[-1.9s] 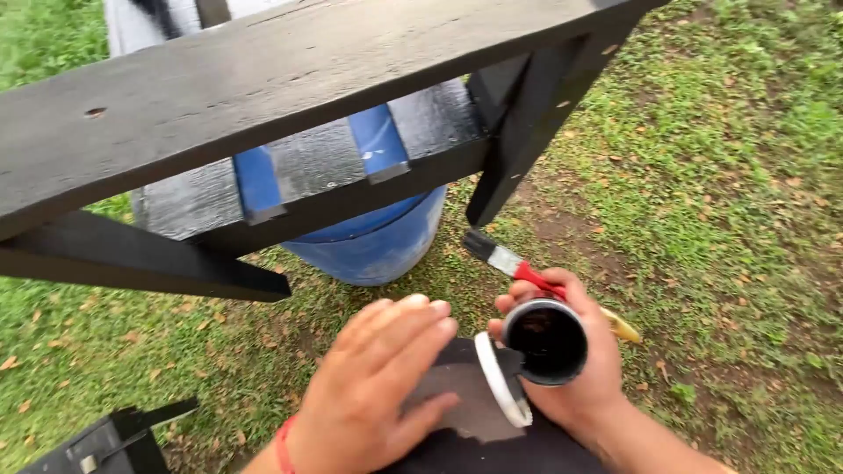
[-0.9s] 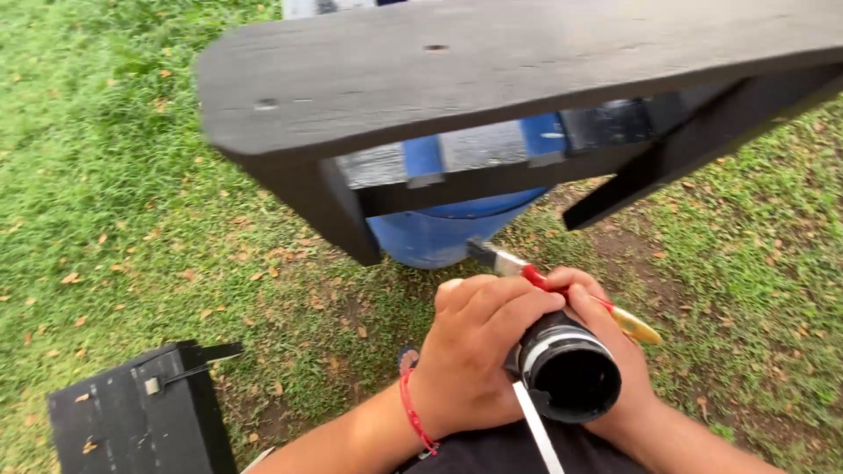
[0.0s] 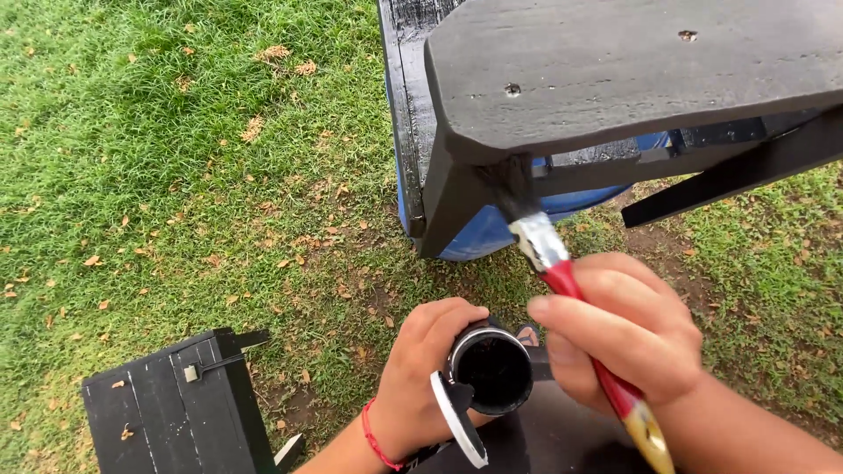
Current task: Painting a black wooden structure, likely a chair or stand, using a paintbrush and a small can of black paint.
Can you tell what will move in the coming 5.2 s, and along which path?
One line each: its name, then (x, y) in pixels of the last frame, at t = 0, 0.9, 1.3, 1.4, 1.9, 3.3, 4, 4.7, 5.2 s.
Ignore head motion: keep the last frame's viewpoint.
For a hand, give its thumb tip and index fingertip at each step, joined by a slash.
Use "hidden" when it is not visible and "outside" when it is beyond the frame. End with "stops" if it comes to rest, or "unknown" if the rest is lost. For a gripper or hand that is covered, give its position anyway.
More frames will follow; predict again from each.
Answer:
red-handled paintbrush: (569, 292) (606, 303) (599, 276) (628, 263) (648, 304) (713, 347) (641, 358) (689, 390) (790, 373)
small black paint can with white flip lid: (490, 369) (471, 371) (472, 379) (470, 379) (455, 379) (415, 368) (467, 382) (519, 357) (636, 357)
left hand: (507, 396)/(483, 315) (486, 399)/(469, 321) (489, 409)/(470, 328) (486, 409)/(468, 329) (475, 404)/(453, 330) (449, 403)/(414, 325) (478, 410)/(466, 330) (533, 383)/(521, 314) (662, 391)/(634, 313)
right hand: (559, 320)/(537, 305) (595, 359)/(575, 324) (595, 285)/(567, 284) (618, 275)/(589, 282) (653, 301)/(613, 302) (714, 375)/(720, 355) (652, 380)/(640, 361) (689, 403)/(682, 390) (781, 384)/(780, 375)

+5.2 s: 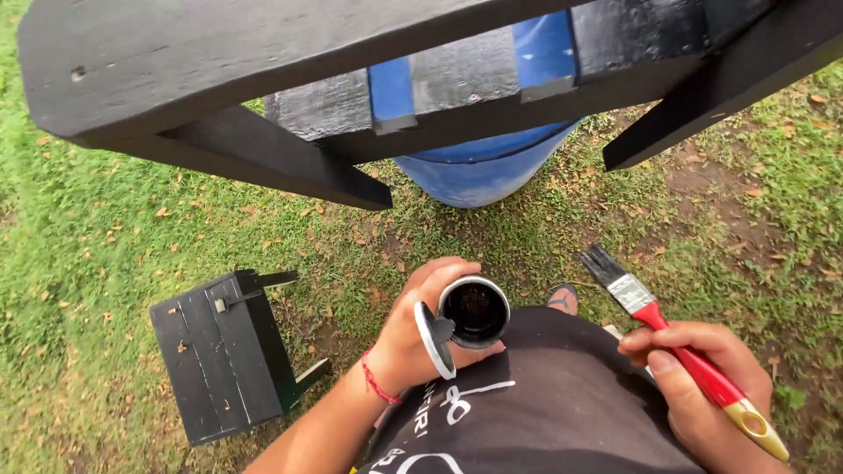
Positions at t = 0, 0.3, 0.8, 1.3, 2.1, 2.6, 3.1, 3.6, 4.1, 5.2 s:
red-handled paintbrush: (669, 340) (733, 328) (774, 318) (807, 310) (802, 303) (780, 292) (799, 286) (837, 292) outside outside
small black paint can with white flip lid: (473, 312) (555, 332) (620, 340) (649, 332) (709, 322) (697, 324) (718, 323) (730, 321) (767, 307) outside
left hand: (499, 348)/(475, 268) (590, 370)/(556, 283) (658, 375)/(618, 289) (690, 369)/(647, 282) (758, 366)/(700, 271) (739, 373)/(684, 276) (762, 373)/(705, 272) (775, 373)/(721, 269) (807, 358)/(781, 261) outside
right hand: (655, 350)/(658, 341) (714, 336)/(710, 330) (761, 334)/(751, 324) (794, 329)/(779, 316) (790, 320)/(769, 314) (775, 311)/(757, 298) (795, 306)/(779, 294) (828, 309)/(809, 301) outside/(838, 328) outside

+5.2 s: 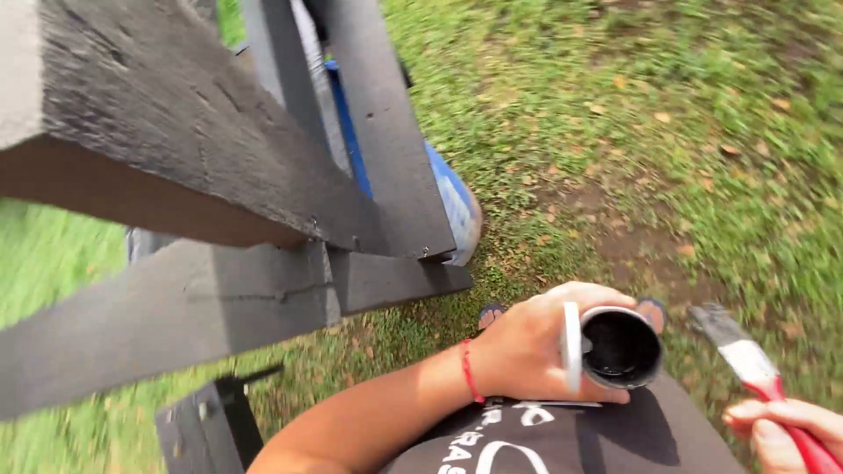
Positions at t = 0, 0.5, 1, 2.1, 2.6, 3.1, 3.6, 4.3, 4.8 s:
red-handled paintbrush: (771, 395) (792, 229) (815, 43) outside outside outside outside outside outside
small black paint can with white flip lid: (616, 348) (779, 257) (630, 117) outside outside outside outside outside outside
left hand: (618, 406)/(631, 313) (835, 320)/(759, 207) (686, 137)/(611, 78) outside outside (403, 40)/(353, 45) (433, 178)/(393, 208) (428, 155)/(385, 183) (404, 61)/(348, 59)

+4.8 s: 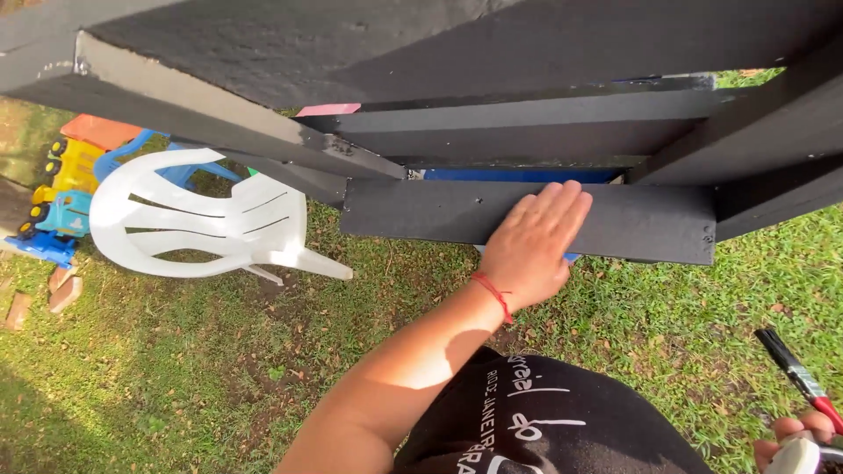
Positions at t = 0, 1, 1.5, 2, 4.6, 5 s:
red-handled paintbrush: (810, 388) (770, 345) (789, 383) (818, 414) (728, 294) (592, 316)
small black paint can with white flip lid: (806, 458) (777, 430) (796, 462) outside (485, 332) (414, 296)
left hand: (559, 257)/(579, 196) (417, 288)/(434, 270) (398, 243)/(355, 198) (399, 242)/(361, 188) (515, 357)/(476, 279) (415, 289)/(411, 247)
right hand: outside/(822, 425) (818, 392)/(795, 372) outside/(833, 420) outside (788, 391)/(733, 317) unknown

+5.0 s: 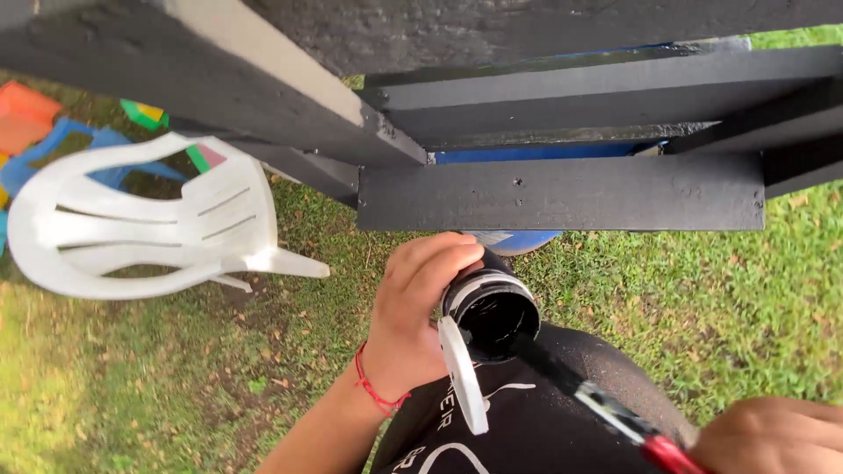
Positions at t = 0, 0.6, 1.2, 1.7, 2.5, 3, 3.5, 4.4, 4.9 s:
red-handled paintbrush: (705, 315) (475, 397) (434, 375) (406, 364) (421, 333) (517, 367) (655, 298) (443, 196) (431, 187)
small black paint can with white flip lid: (490, 311) (429, 320) (425, 325) (412, 327) (414, 306) (417, 279) (430, 269) (327, 324) (313, 324)
left hand: (488, 302)/(479, 255) (427, 312)/(426, 259) (428, 326)/(430, 273) (414, 331)/(431, 277) (405, 299)/(412, 251) (432, 310)/(419, 232) (451, 316)/(434, 232) (355, 352)/(324, 285) (339, 352)/(308, 288)

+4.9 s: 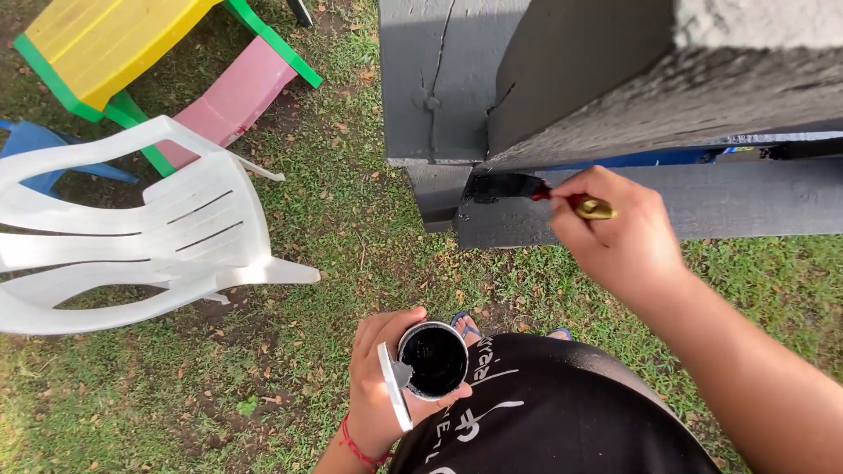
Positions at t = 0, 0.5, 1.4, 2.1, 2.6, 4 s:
red-handled paintbrush: (547, 194) (545, 189) (557, 198) (531, 237) (547, 225) (531, 225)
left hand: (470, 389)/(419, 317) (468, 391)/(419, 318) (470, 390)/(421, 319) (478, 389)/(432, 318) stops
right hand: (561, 206)/(558, 202) (556, 188)/(550, 188) (576, 194)/(565, 196) (543, 228)/(534, 234) (556, 226)/(546, 235) (544, 233)/(531, 236)

